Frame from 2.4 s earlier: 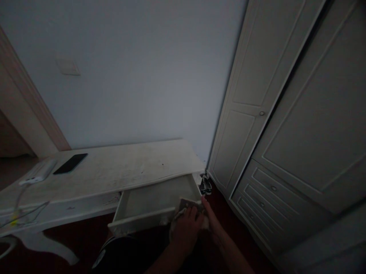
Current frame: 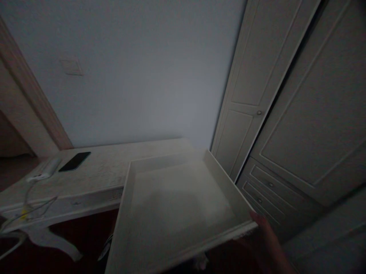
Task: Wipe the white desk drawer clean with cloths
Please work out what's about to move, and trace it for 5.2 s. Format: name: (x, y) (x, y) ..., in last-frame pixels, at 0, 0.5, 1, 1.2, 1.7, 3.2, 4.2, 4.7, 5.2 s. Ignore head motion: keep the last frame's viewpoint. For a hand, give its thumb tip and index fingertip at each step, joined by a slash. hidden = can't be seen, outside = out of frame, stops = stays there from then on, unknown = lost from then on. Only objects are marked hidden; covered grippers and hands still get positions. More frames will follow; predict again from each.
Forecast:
white desk drawer: (177, 209) (165, 172) (163, 159) (162, 160) (161, 158) (157, 155) stops
beige and brown patterned cloth: hidden (126, 216) (128, 196) (145, 214) (204, 171) hidden (191, 157) (184, 144) (172, 138)
right hand: (247, 210)/(237, 206) (208, 170)/(204, 173) (197, 171)/(204, 170) (179, 205)/(182, 186) (206, 164)/(211, 162) unknown

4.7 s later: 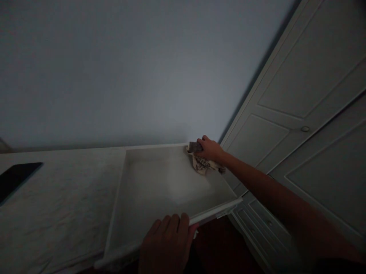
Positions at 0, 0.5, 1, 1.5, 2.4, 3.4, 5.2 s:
white desk drawer: (165, 194) (165, 191) (164, 193) (173, 178) (166, 194) stops
beige and brown patterned cloth: (200, 158) (182, 147) (130, 156) (108, 234) (218, 197) (216, 193) (204, 182)
left hand: (188, 223)/(185, 220) (189, 223)/(186, 219) (188, 222)/(185, 223) (186, 233)/(189, 225) (189, 222)/(185, 220) stops
right hand: (195, 154)/(198, 145) (174, 140)/(179, 139) (114, 152)/(121, 147) (98, 241)/(104, 231) (221, 198)/(214, 191) (209, 201)/(206, 190) (192, 179)/(191, 170)

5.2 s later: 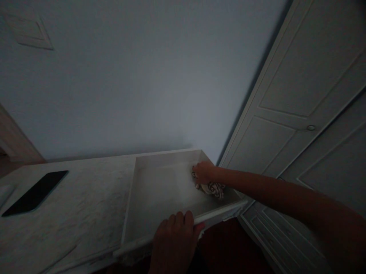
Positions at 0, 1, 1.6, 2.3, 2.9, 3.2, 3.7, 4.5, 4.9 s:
beige and brown patterned cloth: (209, 185) (169, 177) (196, 175) (157, 203) (203, 202) (209, 192) (174, 159) (187, 155) (154, 164)
left hand: (193, 222)/(188, 221) (196, 221)/(190, 222) (196, 221)/(189, 224) (197, 221)/(190, 220) (192, 224)/(190, 218) (190, 221)/(185, 223) (189, 222)/(186, 224) (185, 226)/(185, 223) (185, 226)/(185, 224)
right hand: (197, 182)/(196, 173) (160, 173)/(157, 168) (185, 168)/(185, 163) (145, 203)/(137, 200) (191, 215)/(185, 217) (202, 189)/(193, 186) (166, 165)/(157, 163) (188, 151)/(184, 146) (149, 155)/(145, 150)

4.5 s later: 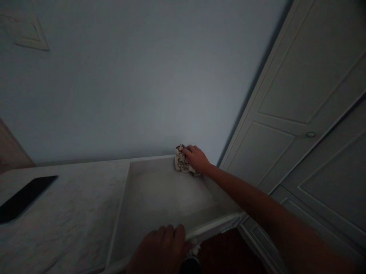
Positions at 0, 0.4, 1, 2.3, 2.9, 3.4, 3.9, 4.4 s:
white desk drawer: (169, 202) (168, 204) (166, 187) (165, 200) stops
beige and brown patterned cloth: (185, 161) (150, 169) (121, 241) (184, 179) (157, 199) (158, 183) (175, 210) (175, 181)
left hand: (179, 240)/(180, 236) (180, 240)/(179, 238) (180, 240)/(186, 233) (177, 238)/(171, 236) (182, 236)/(169, 233) (184, 235)/(170, 236) (185, 235)/(172, 227) (185, 235)/(171, 235)
right hand: (186, 157)/(181, 151) (145, 160)/(140, 154) (110, 237)/(104, 242) (177, 178)/(172, 174) (164, 223)/(149, 220) (154, 192)/(149, 180) (174, 226)/(166, 219) (166, 185)/(164, 174)

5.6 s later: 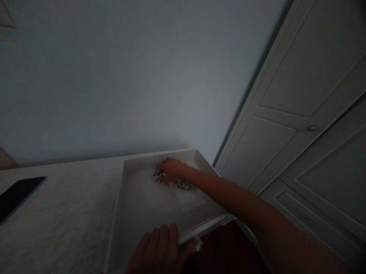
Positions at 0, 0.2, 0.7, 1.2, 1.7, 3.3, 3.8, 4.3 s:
beige and brown patterned cloth: (173, 178) (147, 187) (172, 208) (186, 176) (143, 186) (225, 175) (218, 167) hidden
right hand: (160, 181)/(160, 172) (136, 196)/(134, 186) (169, 227)/(162, 228) (179, 178)/(174, 172) (130, 198)/(125, 191) (219, 168)/(218, 171) (212, 158)/(210, 163) unknown

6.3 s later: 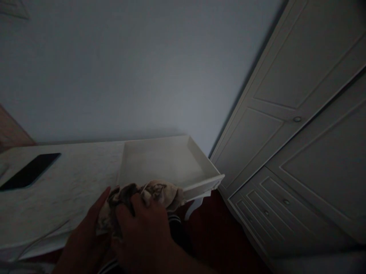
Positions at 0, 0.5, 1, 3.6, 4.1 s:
beige and brown patterned cloth: (143, 199) (209, 192) (132, 214) (100, 189) (128, 137)
right hand: (110, 237)/(118, 210) (203, 181)/(202, 176) (105, 250)/(106, 228) (157, 195)/(171, 195) (156, 199)/(170, 196)

